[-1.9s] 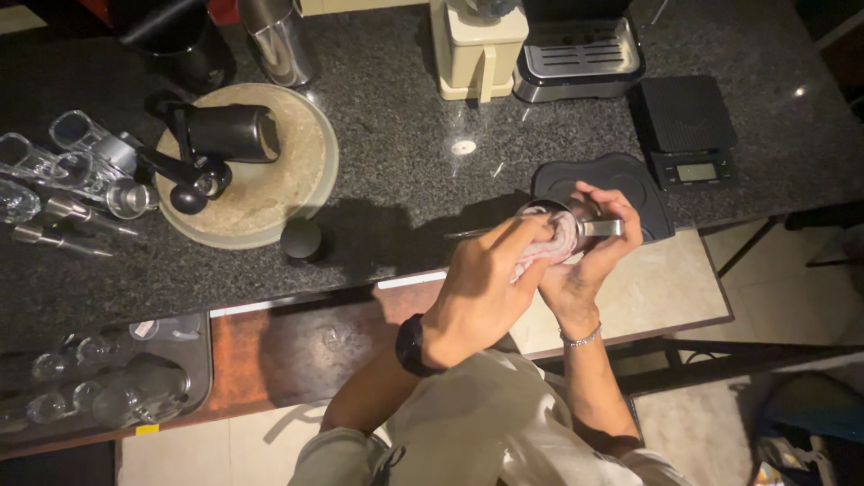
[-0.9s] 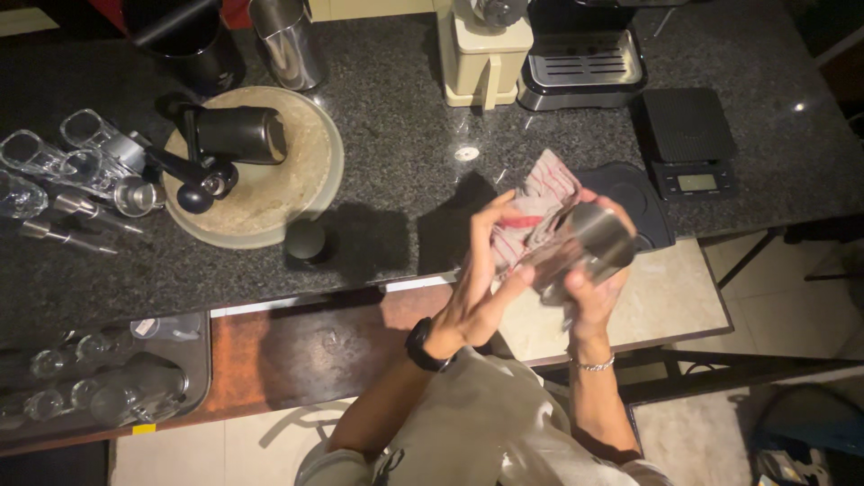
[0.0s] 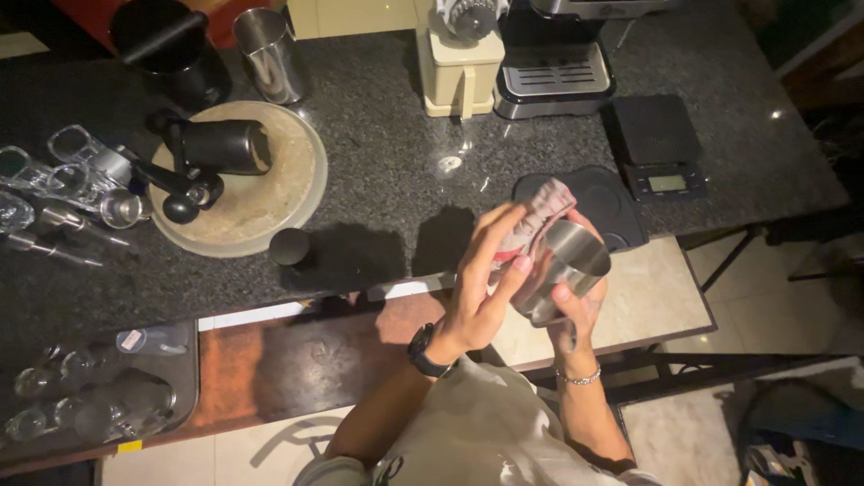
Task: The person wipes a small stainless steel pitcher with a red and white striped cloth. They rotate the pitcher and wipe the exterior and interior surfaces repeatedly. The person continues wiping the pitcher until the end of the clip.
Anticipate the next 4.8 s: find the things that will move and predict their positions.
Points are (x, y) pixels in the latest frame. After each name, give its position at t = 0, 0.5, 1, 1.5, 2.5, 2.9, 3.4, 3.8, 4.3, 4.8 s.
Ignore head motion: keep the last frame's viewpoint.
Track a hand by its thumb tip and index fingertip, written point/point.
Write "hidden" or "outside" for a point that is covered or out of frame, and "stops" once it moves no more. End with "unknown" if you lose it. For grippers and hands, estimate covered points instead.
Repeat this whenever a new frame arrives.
stainless steel gooseneck pitcher: (560, 271) (591, 285) (587, 294) (564, 318) (563, 322) (571, 322) (606, 313) (611, 297) (615, 310) (581, 317)
red and white striped cloth: (535, 220) (551, 263) (541, 279) (520, 298) (550, 298) (546, 297) (537, 307) (542, 312) (545, 326) (513, 319)
left hand: (525, 258)/(520, 207) (554, 291)/(551, 249) (544, 309)/(539, 265) (524, 321)/(516, 275) (535, 333)/(546, 300) (531, 332)/(537, 297) (532, 348)/(519, 292) (545, 361)/(527, 305) (558, 377)/(534, 315) (516, 371)/(501, 312)
right hand: (558, 284)/(578, 213) (591, 301)/(604, 226) (589, 310)/(599, 239) (570, 344)/(571, 263) (597, 310)/(564, 257) (603, 325)/(559, 267) (646, 342)/(610, 256) (642, 336)/(603, 255) (648, 341)/(615, 263) (597, 349)/(593, 262)

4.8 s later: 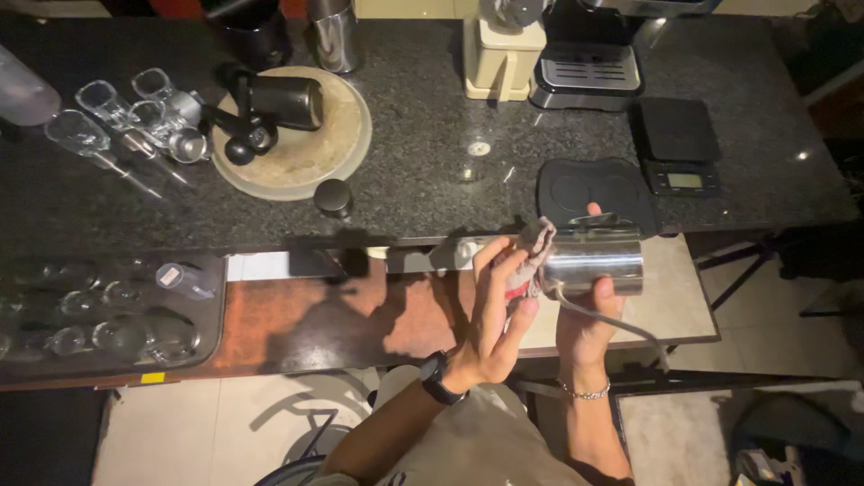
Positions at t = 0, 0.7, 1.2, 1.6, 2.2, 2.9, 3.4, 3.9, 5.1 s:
stainless steel gooseneck pitcher: (593, 261) (517, 279) (507, 281) (512, 276) (534, 266) (485, 306) (504, 294) (475, 281) (452, 268)
red and white striped cloth: (531, 257) (480, 232) (470, 226) (479, 229) (488, 245) (463, 206) (496, 219) (521, 225) (519, 250)
left hand: (530, 302)/(520, 252) (470, 276)/(468, 230) (458, 273)/(458, 220) (463, 270)/(466, 222) (475, 285)/(477, 230) (434, 227)/(448, 197) (455, 276)/(444, 221) (486, 306)/(468, 231) (469, 288)/(443, 229)
right hand: (606, 281)/(607, 218) (508, 307)/(540, 242) (494, 302)/(528, 238) (500, 300)/(537, 230) (531, 284)/(554, 226) (513, 326)/(476, 258) (528, 308)/(503, 244) (516, 260)/(538, 218) (506, 285)/(531, 245)

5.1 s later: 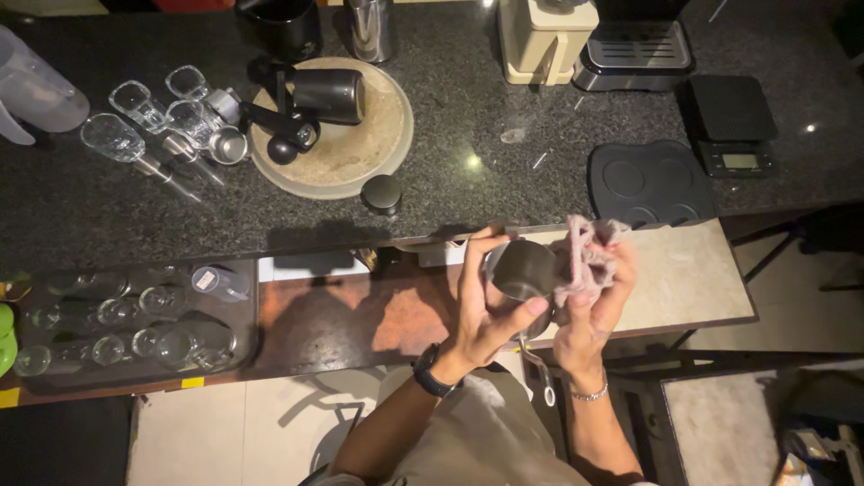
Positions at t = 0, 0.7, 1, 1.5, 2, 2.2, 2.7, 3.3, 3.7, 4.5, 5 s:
stainless steel gooseneck pitcher: (521, 281) (502, 274) (514, 268) (505, 257) (518, 267) (521, 268) (508, 259) (536, 280) (534, 284) (535, 276) (517, 259)
red and white striped cloth: (587, 259) (557, 269) (567, 252) (551, 265) (558, 257) (566, 255) (549, 268) (584, 254) (579, 259) (578, 253) (555, 254)
left hand: (544, 302)/(507, 240) (525, 293)/(487, 231) (529, 284)/(496, 225) (524, 263)/(495, 216) (534, 277)/(505, 226) (536, 276)/(509, 226) (529, 262)/(499, 218) (553, 295)/(524, 235) (548, 296)/(523, 238) (547, 282)/(523, 234) (530, 253)/(512, 229)
right hand: (579, 296)/(597, 252) (549, 304)/(567, 264) (553, 289)/(593, 229) (537, 295)/(552, 259) (558, 287)/(575, 237) (562, 282)/(582, 231) (538, 304)/(565, 255) (584, 281)/(595, 227) (582, 286)/(595, 235) (584, 282)/(592, 231) (555, 292)/(572, 245)

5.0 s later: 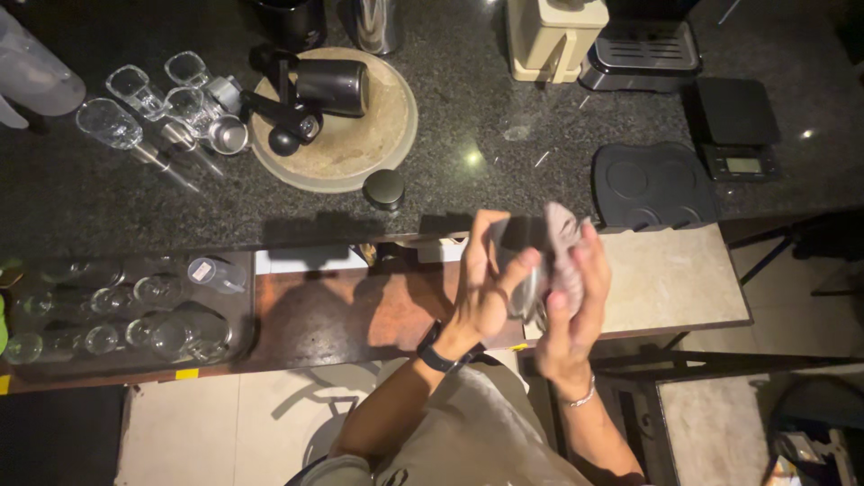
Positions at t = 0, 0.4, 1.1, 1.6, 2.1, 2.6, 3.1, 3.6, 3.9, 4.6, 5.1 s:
stainless steel gooseneck pitcher: (522, 261) (521, 253) (516, 259) (512, 256) (505, 254) (520, 264) (538, 267) (548, 259) (559, 246) (584, 230) (612, 249)
red and white striped cloth: (563, 257) (561, 225) (563, 232) (560, 234) (545, 252) (575, 245) (612, 258) (617, 259) (625, 253) (655, 255) (676, 281)
left hand: (537, 255)/(518, 229) (526, 235)/(513, 219) (526, 243)/(512, 223) (524, 247)/(505, 214) (514, 247)/(499, 214) (513, 251)/(503, 211) (540, 288)/(500, 208) (544, 281)/(516, 217) (560, 265)/(529, 212) (586, 243)/(547, 206) (619, 275)/(576, 226)
right hand: (561, 295)/(580, 248) (558, 264)/(572, 217) (558, 271)/(587, 221) (562, 270)/(576, 224) (546, 290)/(564, 243) (574, 282)/(593, 238) (604, 293)/(631, 235) (607, 301)/(623, 243) (615, 289)/(636, 222) (637, 289)/(670, 221) (656, 306)/(703, 265)

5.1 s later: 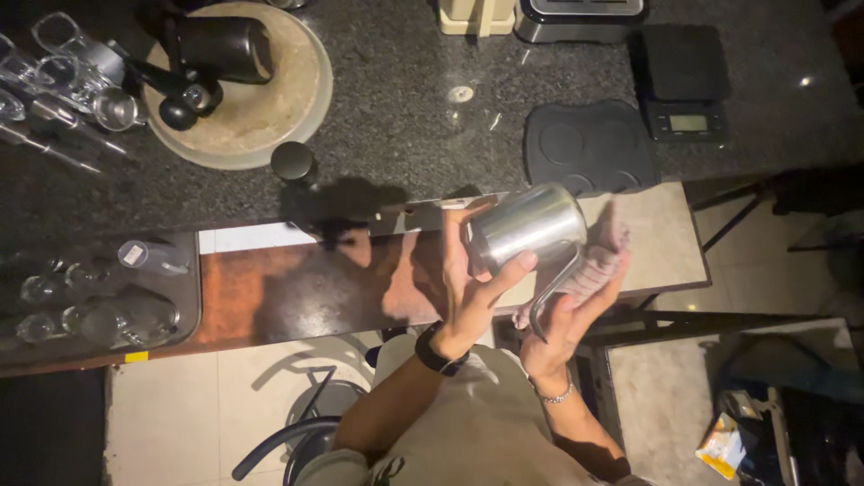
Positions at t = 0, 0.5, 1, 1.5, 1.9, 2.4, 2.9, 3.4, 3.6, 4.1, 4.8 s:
stainless steel gooseneck pitcher: (527, 231) (549, 246) (511, 248) (466, 231) (448, 230) (425, 201) (419, 194) (411, 186) (434, 203) (441, 202) (426, 190)
red and white striped cloth: (594, 265) (602, 279) (557, 283) (511, 249) (492, 226) (467, 207) (459, 199) (450, 200) (482, 183) (489, 177) (470, 192)
left hand: (530, 260)/(494, 205) (557, 284)/(517, 229) (531, 278)/(482, 184) (488, 261)/(444, 182) (476, 259)/(439, 177) (447, 221)/(422, 151) (438, 208)/(411, 145) (428, 202)/(404, 139) (445, 227)/(426, 152) (449, 229)/(434, 157) (442, 201)/(424, 147)
right hand: (568, 293)/(627, 245) (575, 306)/(638, 262) (539, 322)/(585, 266) (505, 297)/(542, 232) (476, 282)/(523, 202) (460, 255)/(495, 191) (445, 238)/(481, 173) (436, 241)/(477, 174) (466, 211)/(497, 148) (475, 205)/(501, 149) (461, 229)/(493, 173)

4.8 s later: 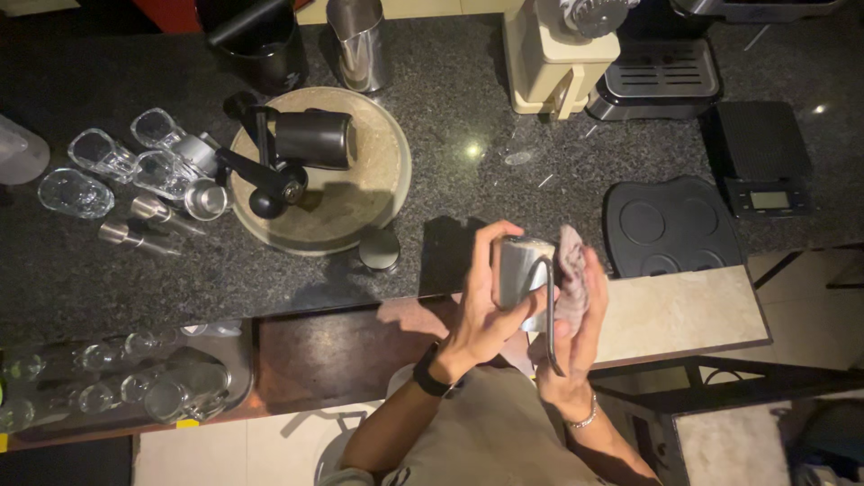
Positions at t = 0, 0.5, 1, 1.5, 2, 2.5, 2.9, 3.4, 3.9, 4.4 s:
stainless steel gooseneck pitcher: (525, 279) (531, 274) (525, 269) (545, 242) (543, 243) (545, 259) (525, 256) (529, 271) (508, 248) (505, 237)
red and white striped cloth: (571, 282) (578, 270) (572, 261) (596, 221) (590, 192) (563, 210) (567, 228) (561, 249) (578, 280) (574, 287)
left hand: (547, 295)/(518, 234) (559, 301)/(507, 219) (549, 289)/(505, 221) (568, 262)/(521, 195) (560, 261)/(524, 197) (558, 280)/(515, 202) (551, 280)/(502, 215) (553, 297)/(501, 233) (538, 271)/(466, 194) (538, 258)/(474, 177)
right hand: (566, 322)/(592, 262) (575, 301)/(596, 244) (570, 290)/(587, 231) (591, 258)/(609, 197) (596, 228)/(600, 175) (609, 236)/(573, 199) (611, 258)/(579, 216) (583, 278)/(569, 232) (586, 278)/(576, 246) (556, 300)/(560, 273)

